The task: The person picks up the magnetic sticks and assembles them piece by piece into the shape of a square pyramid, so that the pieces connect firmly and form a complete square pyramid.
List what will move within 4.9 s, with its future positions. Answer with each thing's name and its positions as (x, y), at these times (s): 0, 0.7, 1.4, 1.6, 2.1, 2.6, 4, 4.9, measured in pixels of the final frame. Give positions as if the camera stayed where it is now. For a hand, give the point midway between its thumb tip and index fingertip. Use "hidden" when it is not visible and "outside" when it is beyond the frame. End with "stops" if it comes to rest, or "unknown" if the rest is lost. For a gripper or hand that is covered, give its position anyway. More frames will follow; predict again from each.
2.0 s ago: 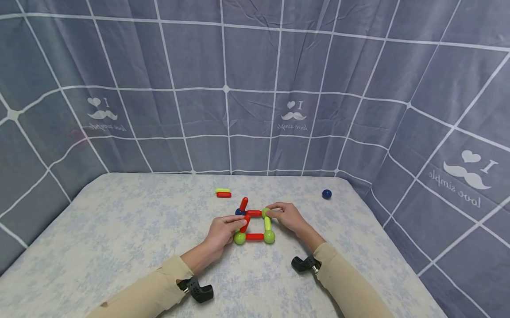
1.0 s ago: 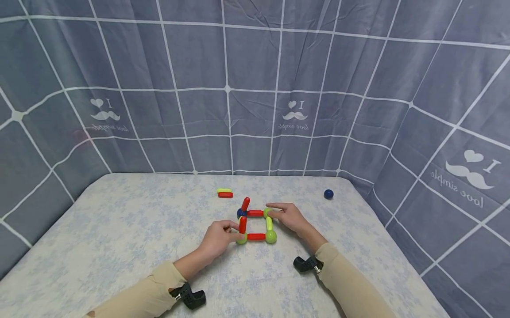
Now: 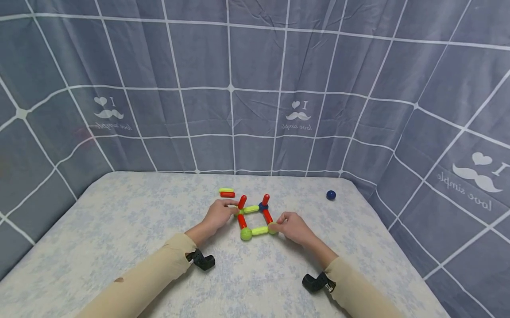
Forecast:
left hand: (236, 208) (238, 206) (239, 207) (238, 207) (235, 202) (227, 194) stops
right hand: (270, 228) (270, 218) (264, 210) stops

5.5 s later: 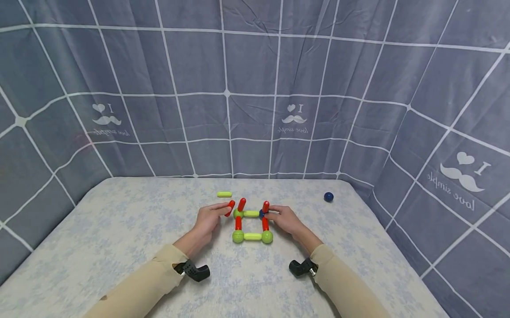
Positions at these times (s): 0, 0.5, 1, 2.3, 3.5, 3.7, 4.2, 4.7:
red magnetic stick: (241, 204) (241, 204) (241, 204) (243, 202) (262, 205) stops
red magnetic stick: (229, 208) (239, 218) (243, 223) (236, 221) (239, 206) stops
left hand: (228, 207) (236, 216) (240, 220) (233, 229) (232, 211) (232, 211) (234, 211) (229, 207)
right hand: (262, 213) (262, 213) (262, 212) (262, 215) (263, 237) (268, 231) (258, 212) (259, 212)

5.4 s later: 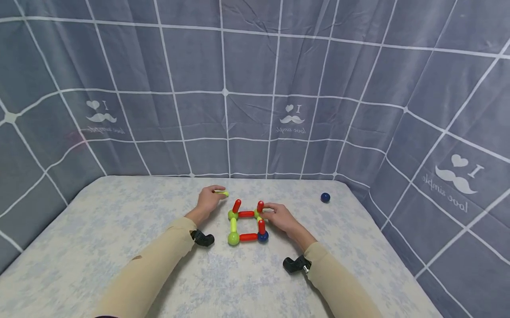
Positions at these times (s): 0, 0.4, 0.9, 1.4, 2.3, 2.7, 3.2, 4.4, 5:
lime green magnetic stick: (222, 193) (223, 194) (222, 194) (224, 194) (224, 194) (226, 198) (223, 205) (238, 223) (239, 223)
left hand: (222, 193) (221, 194) (221, 196) (224, 196) (225, 192) (226, 194) (223, 201) (237, 219) (238, 220)

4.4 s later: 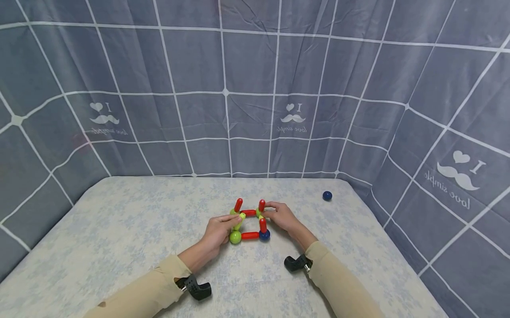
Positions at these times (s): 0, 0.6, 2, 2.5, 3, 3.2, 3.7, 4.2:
left hand: (239, 218) (240, 219) (237, 222) (240, 221) (241, 220) (242, 223) (238, 231) (232, 219)
right hand: (257, 210) (257, 210) (257, 228) (255, 226) (253, 226) (253, 225) (258, 231) (261, 219)

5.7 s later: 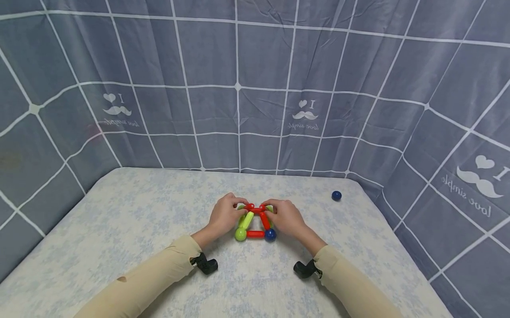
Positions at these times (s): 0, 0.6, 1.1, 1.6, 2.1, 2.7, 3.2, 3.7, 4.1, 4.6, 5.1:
dark blue magnetic ball: (336, 195) (336, 195) (336, 195) (336, 195) hidden hidden (336, 195) (337, 195) (334, 195) (330, 198) (319, 195)
left hand: (246, 209) (245, 209) (237, 222) (240, 233) stops
right hand: (260, 210) (260, 209) (276, 208) (294, 202) (312, 191) (327, 187) (336, 192) (335, 195) (333, 195) (328, 196) (315, 194)

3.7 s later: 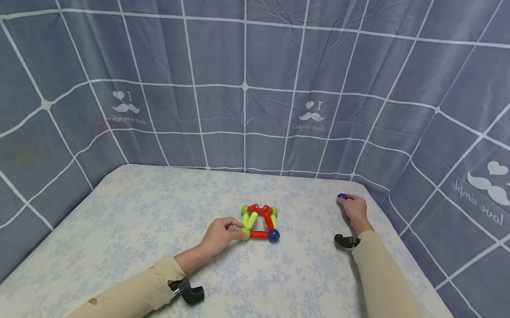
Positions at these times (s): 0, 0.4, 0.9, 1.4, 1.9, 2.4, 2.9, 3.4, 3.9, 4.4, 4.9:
dark blue magnetic ball: (342, 198) (339, 198) (335, 201) (324, 197) (308, 196) (290, 199) (273, 203) (264, 207) stops
left hand: (244, 233) (244, 233) (244, 233) (244, 232) (243, 233) (244, 233) (244, 233) (244, 232) (245, 232) (249, 227) (249, 222)
right hand: (341, 198) (338, 198) (333, 199) (320, 196) (305, 194) (286, 198) (268, 202) (258, 207) stops

